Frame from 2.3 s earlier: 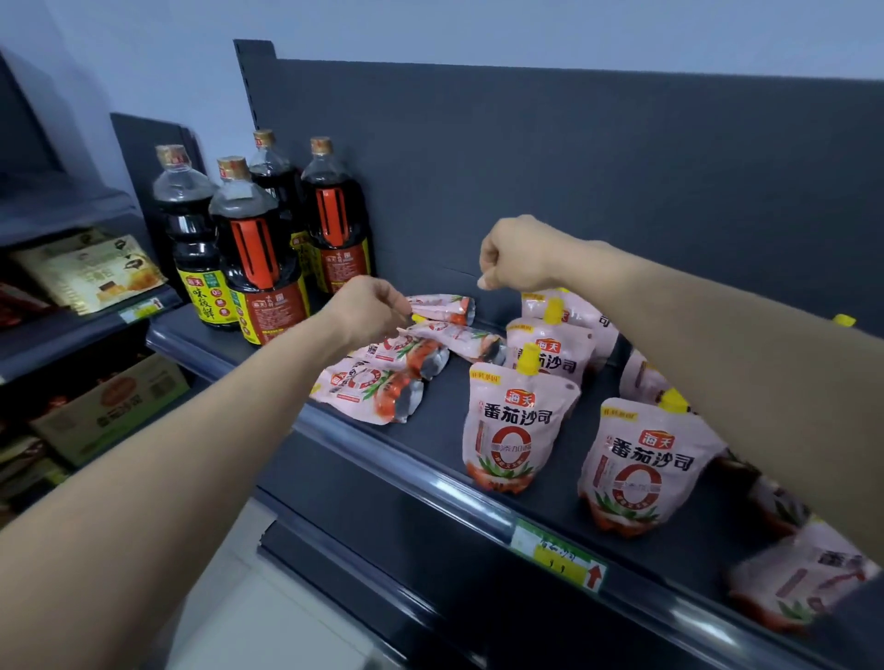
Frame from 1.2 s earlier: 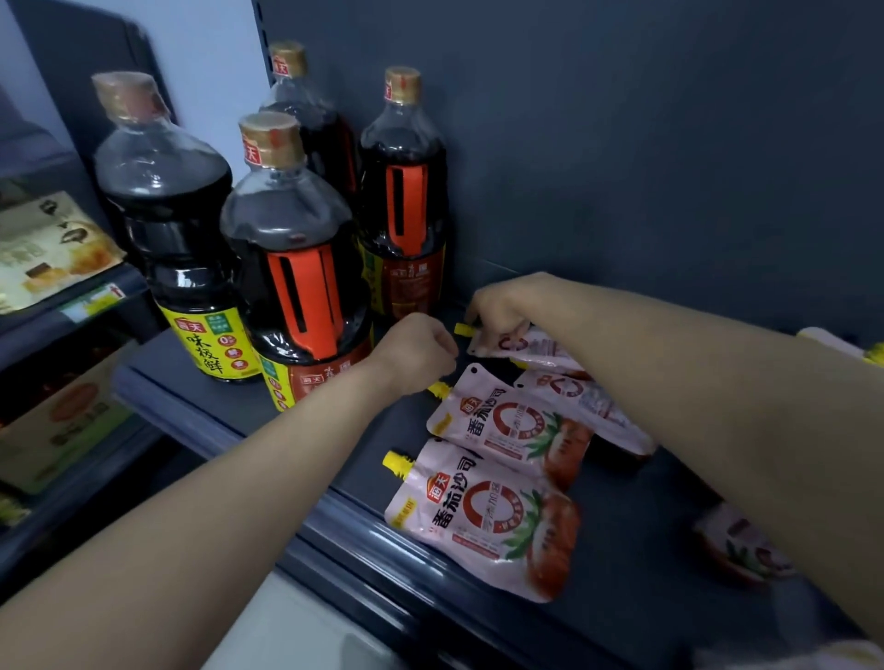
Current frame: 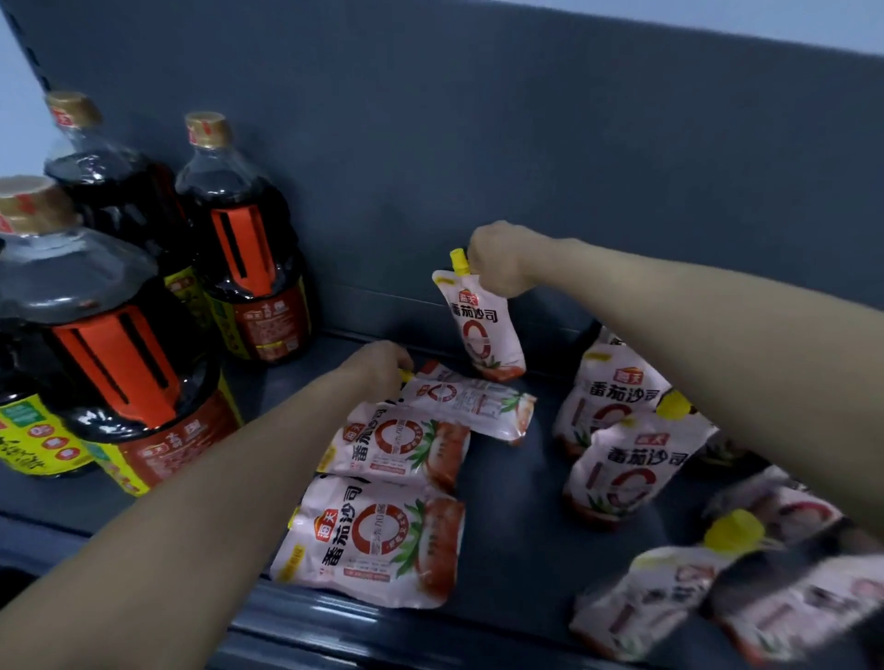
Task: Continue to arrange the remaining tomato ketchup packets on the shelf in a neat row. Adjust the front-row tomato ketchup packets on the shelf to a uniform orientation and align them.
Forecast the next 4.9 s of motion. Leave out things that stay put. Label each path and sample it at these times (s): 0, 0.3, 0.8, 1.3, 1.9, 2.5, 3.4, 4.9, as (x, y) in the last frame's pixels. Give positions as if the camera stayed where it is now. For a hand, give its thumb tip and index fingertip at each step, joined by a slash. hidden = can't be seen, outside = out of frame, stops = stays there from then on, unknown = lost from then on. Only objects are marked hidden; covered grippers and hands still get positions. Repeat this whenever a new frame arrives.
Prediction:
pink ketchup pouch with yellow cap: (481, 323) (503, 327) (516, 331) (516, 332) (534, 335) (562, 341) stops
pink ketchup pouch with yellow cap: (467, 402) (472, 400) (493, 398) (507, 398) (486, 381) (518, 389) (526, 388) (526, 388)
pink ketchup pouch with yellow cap: (373, 539) (373, 539) (373, 539) (373, 539) (373, 539) (373, 539) (373, 539) (391, 522)
left hand: (393, 386)/(410, 369) (400, 379)/(413, 379) (422, 383)/(440, 366) (444, 352)/(460, 353) (494, 317)/(505, 323) (531, 344)/(548, 310) (364, 394)/(343, 387) (329, 468)/(319, 468)
right hand: (500, 270)/(498, 275) (549, 289)/(542, 291) (571, 303)/(567, 308) (564, 299)/(565, 305) (577, 287)/(576, 299) (586, 281)/(585, 285) (422, 335)/(411, 322) (342, 383)/(356, 373)

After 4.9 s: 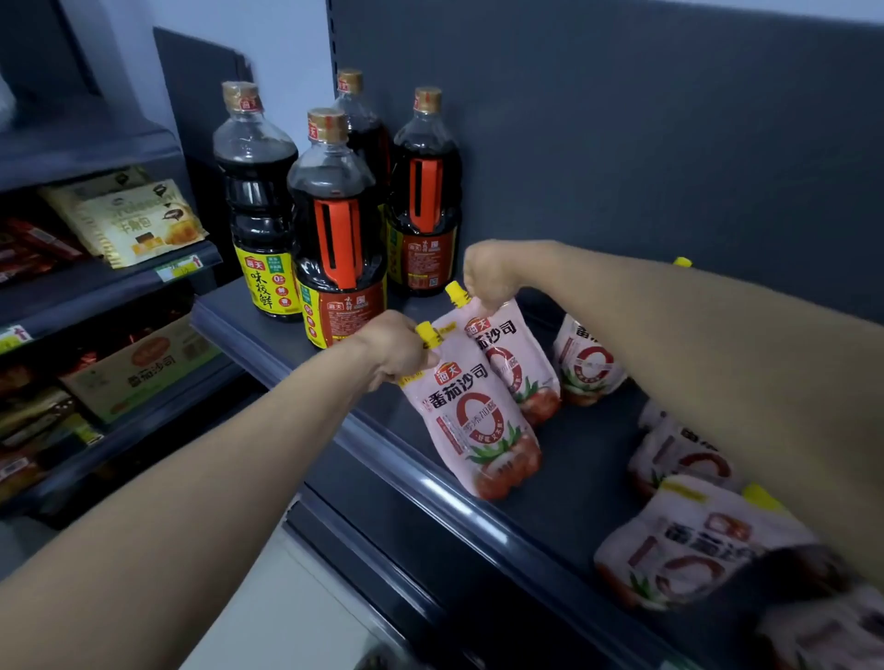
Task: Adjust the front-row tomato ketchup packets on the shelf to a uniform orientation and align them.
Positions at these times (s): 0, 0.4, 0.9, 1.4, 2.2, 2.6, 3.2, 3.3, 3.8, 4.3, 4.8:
pink ketchup pouch with yellow cap: (506, 356) (567, 373) (557, 379) (561, 382) (535, 335) stops
pink ketchup pouch with yellow cap: (470, 412) (505, 410) (502, 415) (512, 430) (580, 412) hidden hidden hidden hidden hidden hidden
left hand: (437, 358)/(430, 359) (497, 346)/(504, 340) (483, 346)/(494, 343) (497, 367)/(510, 356) outside outside outside outside outside outside outside
right hand: (464, 302)/(476, 303) (576, 333)/(588, 313) (576, 343)/(590, 324) (606, 344)/(601, 337) outside outside outside outside outside outside outside

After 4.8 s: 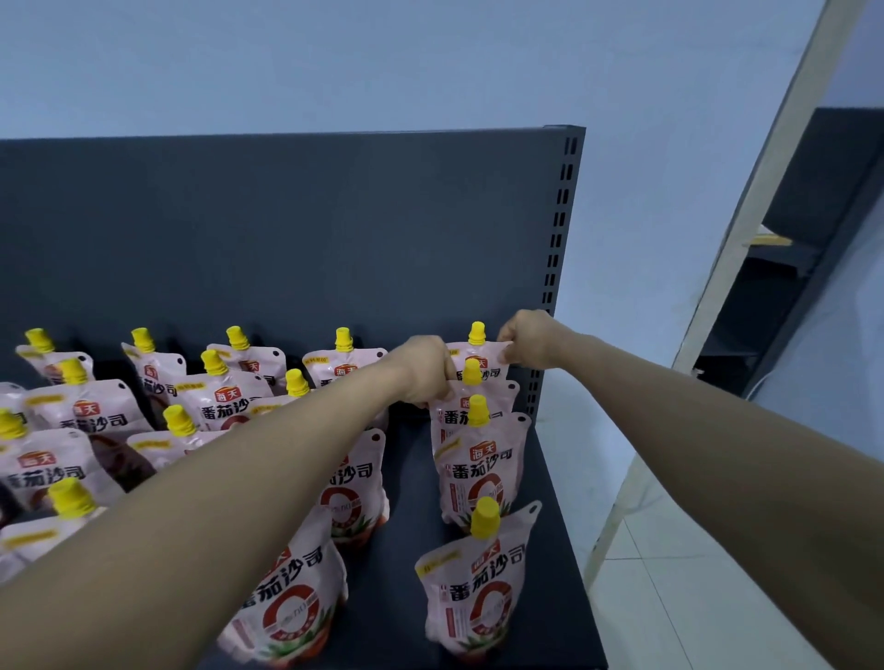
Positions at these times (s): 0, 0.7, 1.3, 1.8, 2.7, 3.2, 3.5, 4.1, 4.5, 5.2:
pink ketchup pouch with yellow cap: (349, 486) (349, 486) (349, 486) (349, 486) (349, 486) (349, 486) (349, 486) (342, 483) (331, 484) (323, 476)
pink ketchup pouch with yellow cap: (287, 594) (287, 594) (287, 594) (287, 594) (287, 594) (287, 594) (287, 594) (273, 600) (280, 609) (257, 632)
pink ketchup pouch with yellow cap: (472, 401) (458, 423) stops
pink ketchup pouch with yellow cap: (481, 464) (481, 464) (481, 459) (482, 455) (489, 470) (487, 472) (470, 495) stops
pink ketchup pouch with yellow cap: (478, 583) (478, 583) (478, 583) (481, 574) (491, 589) (489, 598) stops
left hand: (444, 392)/(448, 396) (440, 373)/(451, 370) (489, 485)/(466, 497) (441, 551)/(435, 569) (463, 565)/(476, 562) (441, 580)/(462, 575) (371, 489)/(420, 482) (245, 577)/(240, 547) (248, 573)/(268, 566) (185, 531)/(249, 524)
right hand: (507, 354)/(510, 363) (511, 341)/(523, 338) (506, 442)/(493, 421) (498, 445)/(518, 452) (509, 470)/(512, 473) (508, 475)/(506, 472) (469, 409)/(480, 418) (342, 448)/(363, 431) (330, 444)/(354, 438) (313, 459)/(339, 453)

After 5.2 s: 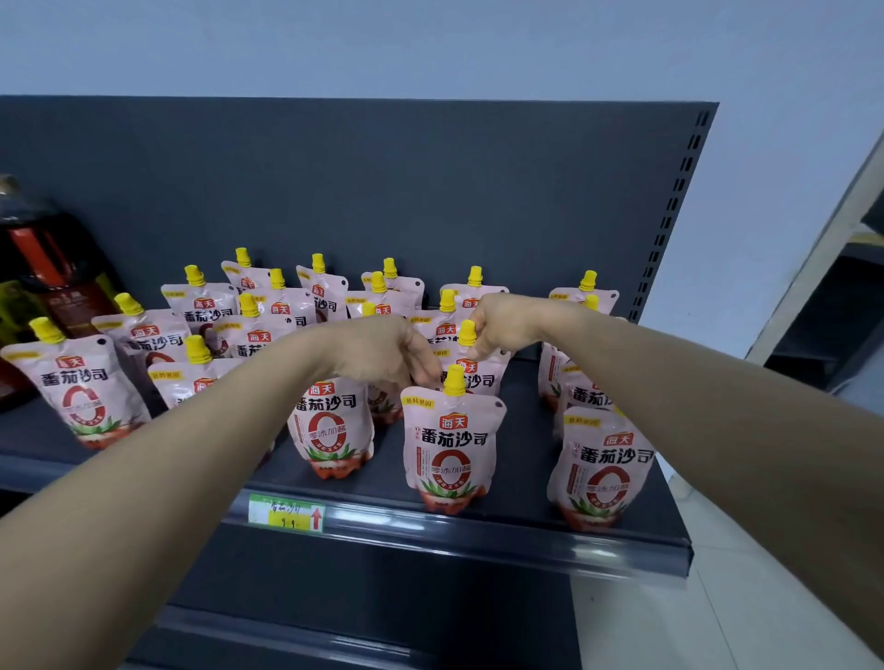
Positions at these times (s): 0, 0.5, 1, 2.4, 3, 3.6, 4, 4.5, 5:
pink ketchup pouch with yellow cap: (441, 327) (441, 327) (441, 327) (441, 327) (448, 337) (478, 330) (478, 330) (481, 332) (476, 339)
left hand: (398, 378)/(438, 382) (448, 375)/(448, 385) (444, 410)/(433, 425) (418, 295)/(437, 286) (429, 323)/(424, 321) (462, 315)/(454, 314) (459, 315)/(457, 319) (459, 316)/(467, 314) (433, 296)/(443, 292)
right hand: (466, 355)/(486, 353) (482, 351)/(501, 349) (481, 356)/(497, 353) (506, 291)/(515, 283) (492, 301)/(505, 296) (506, 295)/(514, 288) (512, 287)/(509, 291) (513, 279)/(512, 281) (501, 264)/(494, 272)

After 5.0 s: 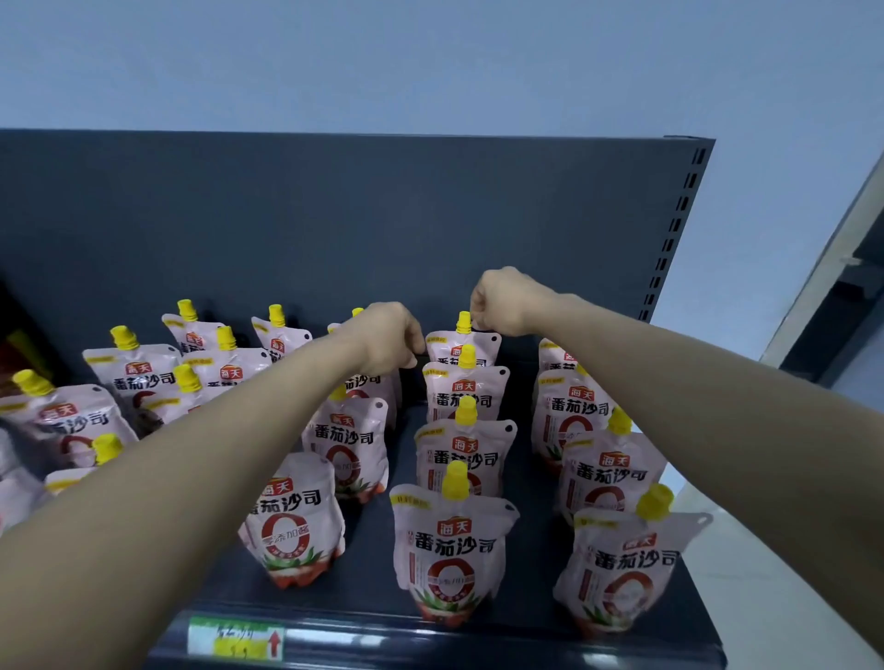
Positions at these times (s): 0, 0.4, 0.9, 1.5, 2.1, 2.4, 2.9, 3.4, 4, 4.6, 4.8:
pink ketchup pouch with yellow cap: (347, 442) (347, 442) (347, 442) (347, 442) (347, 442) (347, 442) (336, 425) (342, 431) (337, 439) (324, 444) (324, 444)
pink ketchup pouch with yellow cap: (291, 517) (291, 517) (291, 517) (291, 517) (291, 517) (291, 517) (291, 517) (301, 520) (296, 538) stops
left hand: (411, 357)/(422, 351) (317, 361)/(326, 356) (311, 351)/(318, 341) (329, 364)/(319, 360) (318, 363)/(318, 363) (306, 330)/(319, 334) (282, 409)/(286, 415) (273, 493)/(248, 495) (244, 494)/(268, 507) (257, 366)/(282, 370) (287, 353)/(311, 341)
right hand: (487, 316)/(479, 323) (402, 334)/(397, 339) (390, 329)/(395, 328) (391, 340)/(387, 331) (390, 324)/(392, 323) (400, 339)/(393, 347) (352, 421)/(370, 405) (349, 415)/(367, 408) (338, 421)/(359, 418) (387, 339)/(380, 339) (382, 323)/(387, 319)

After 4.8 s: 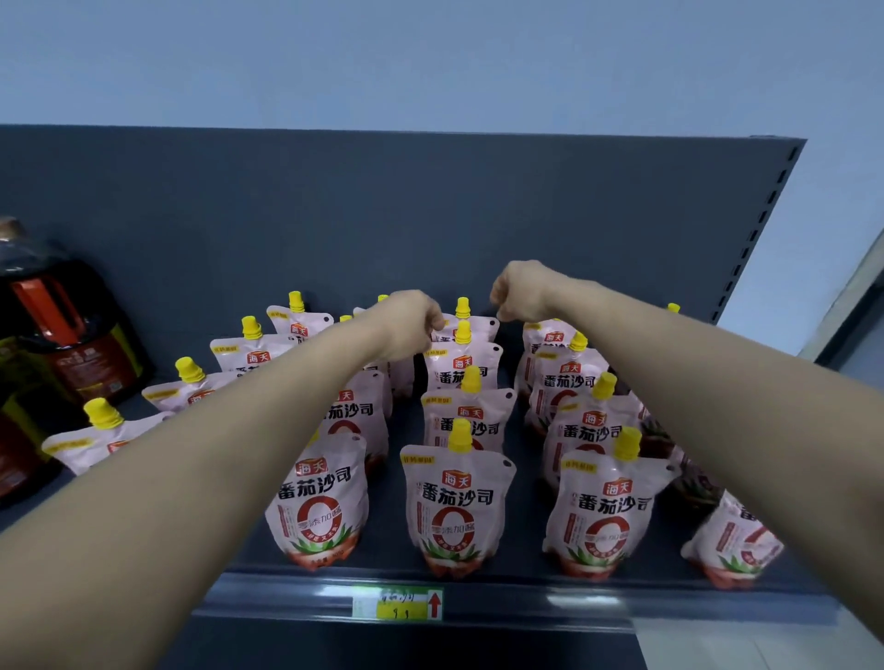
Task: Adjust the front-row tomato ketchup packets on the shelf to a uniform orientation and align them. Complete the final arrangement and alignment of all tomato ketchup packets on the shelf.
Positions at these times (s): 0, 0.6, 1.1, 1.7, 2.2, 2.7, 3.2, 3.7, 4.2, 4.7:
pink ketchup pouch with yellow cap: (398, 370) (398, 370) (398, 370) (398, 370) (380, 334) (374, 332) (372, 330) (368, 328) (355, 322) (355, 322)
pink ketchup pouch with yellow cap: (350, 351) (350, 351) (350, 351) (350, 351) (343, 356) (348, 354) (349, 356) (352, 357) (354, 358) (320, 354)
pink ketchup pouch with yellow cap: (356, 410) (356, 410) (356, 410) (356, 410) (356, 410) (356, 410) (356, 410) (356, 410) (356, 410) (335, 405)
pink ketchup pouch with yellow cap: (467, 327) (466, 328) (464, 326) (448, 332) stops
left hand: (425, 339)/(440, 328) (441, 356)/(435, 360) (443, 355)/(436, 356) (360, 301)/(371, 299) (321, 341)/(334, 330) (334, 354)/(322, 352) (332, 350)/(324, 349) (327, 351)/(335, 352) (327, 355)/(330, 355) (308, 373)/(306, 383)
right hand: (504, 311)/(500, 308) (492, 327)/(492, 330) (485, 330)/(495, 328) (439, 279)/(450, 275) (398, 318)/(405, 308) (391, 324)/(403, 318) (389, 319)/(396, 314) (387, 304)/(395, 308) (389, 286)/(391, 290) (353, 393)/(357, 377)

